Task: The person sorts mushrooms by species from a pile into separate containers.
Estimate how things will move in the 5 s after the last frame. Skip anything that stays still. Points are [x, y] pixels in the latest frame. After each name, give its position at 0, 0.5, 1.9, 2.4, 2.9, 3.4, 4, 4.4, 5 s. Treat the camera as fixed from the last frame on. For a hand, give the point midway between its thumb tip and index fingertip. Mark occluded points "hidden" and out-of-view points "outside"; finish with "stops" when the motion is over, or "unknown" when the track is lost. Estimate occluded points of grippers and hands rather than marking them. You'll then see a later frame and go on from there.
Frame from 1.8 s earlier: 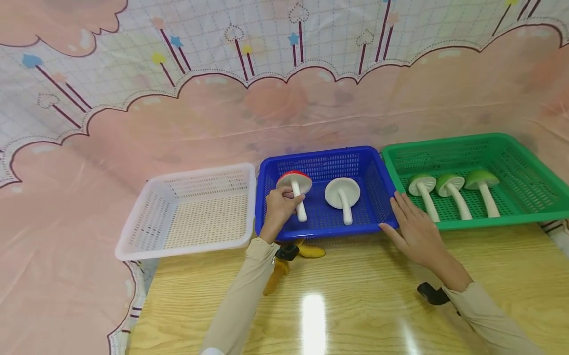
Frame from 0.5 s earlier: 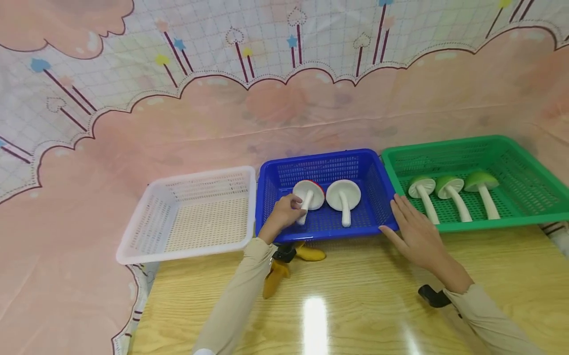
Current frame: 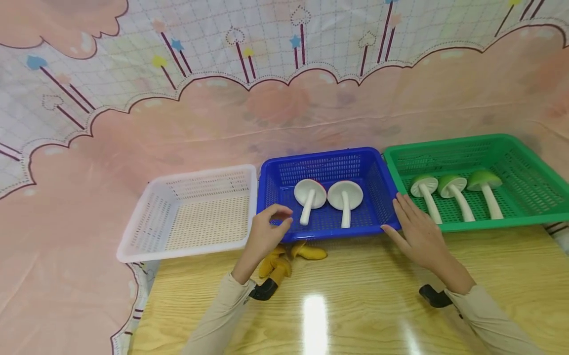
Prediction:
small yellow mushroom: [279, 272] [279, 272] [279, 275] [268, 266] [240, 238] [222, 217] [222, 216] [221, 218] [223, 225]
left hand: [287, 217] [260, 240] [272, 278] [260, 270] [233, 242] [214, 222] stops

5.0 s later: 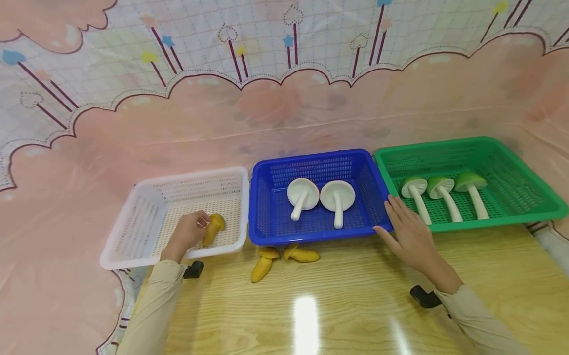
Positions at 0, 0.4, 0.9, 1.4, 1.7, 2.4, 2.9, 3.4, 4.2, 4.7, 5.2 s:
small yellow mushroom: [264, 264] [264, 264] [264, 264] [264, 264] [264, 264] [264, 264] [264, 264] [268, 261] [258, 261] [239, 243] [219, 230]
left hand: [201, 226] [203, 221] [208, 220] [212, 224] [219, 230] [241, 257] [255, 262] [260, 263] [252, 263] [231, 245] [213, 232]

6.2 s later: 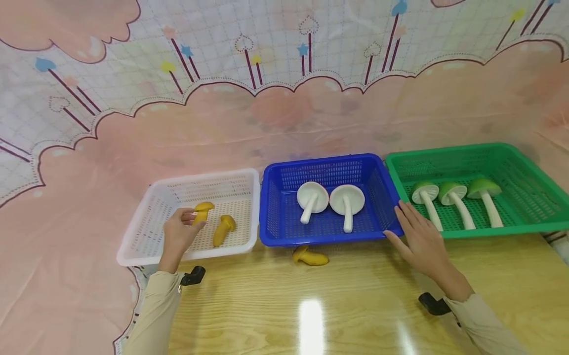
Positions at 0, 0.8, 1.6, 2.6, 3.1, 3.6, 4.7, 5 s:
small yellow mushroom: [201, 214] [203, 224] stops
yellow mushroom with dark-tipped cap: [310, 257] [310, 257] [310, 257] [310, 257] [310, 257] [310, 257] [296, 263] [291, 261]
left hand: [193, 217] [197, 226] [202, 219] [244, 244] [289, 266] [316, 262] [284, 265] [281, 265]

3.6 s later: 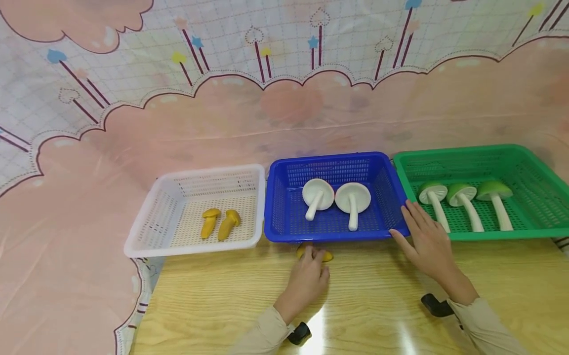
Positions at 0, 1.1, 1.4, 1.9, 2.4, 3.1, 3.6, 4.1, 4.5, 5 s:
yellow mushroom with dark-tipped cap: [315, 254] [300, 260] [295, 258] [283, 255] [267, 245] [228, 225] [207, 220] [196, 224] [199, 228] [189, 225]
left hand: [320, 259] [288, 262] [285, 261] [272, 259] [256, 249] [219, 230] [197, 224] [177, 219] [196, 226] [185, 223]

